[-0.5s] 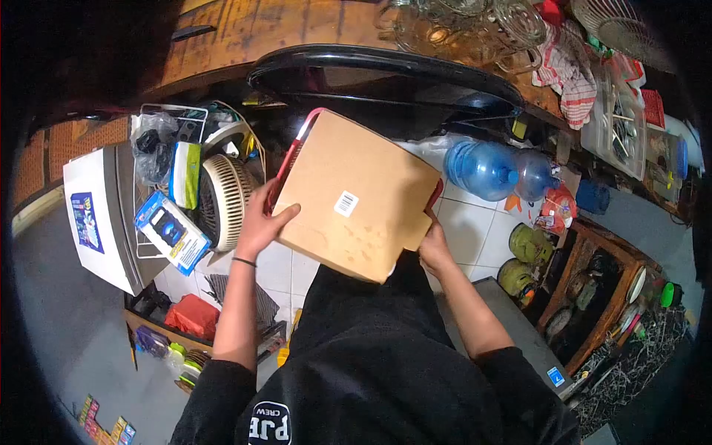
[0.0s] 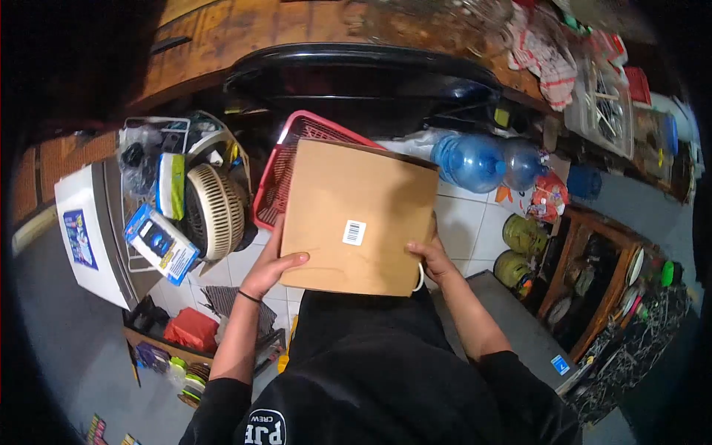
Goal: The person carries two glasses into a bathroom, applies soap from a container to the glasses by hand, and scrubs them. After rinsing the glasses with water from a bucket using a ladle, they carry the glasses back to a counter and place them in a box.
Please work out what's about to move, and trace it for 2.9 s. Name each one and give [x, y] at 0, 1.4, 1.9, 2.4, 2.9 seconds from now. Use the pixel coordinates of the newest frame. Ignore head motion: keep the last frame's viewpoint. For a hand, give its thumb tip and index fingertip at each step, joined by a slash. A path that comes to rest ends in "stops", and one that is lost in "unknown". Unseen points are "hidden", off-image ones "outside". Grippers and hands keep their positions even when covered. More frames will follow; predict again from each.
brown cardboard box: [358, 219] [549, 144] hidden hidden hidden
red plastic basket: [285, 172] [285, 172] [285, 172] [285, 172] [334, 189]
left hand: [306, 256]/[288, 212] [470, 234]/[463, 233] [481, 214]/[476, 211] [474, 215]/[471, 215] [291, 226]/[265, 227]
right hand: [407, 246]/[415, 212] [568, 167]/[559, 156] [568, 122]/[556, 114] [515, 172]/[510, 172] [396, 216]/[402, 205]

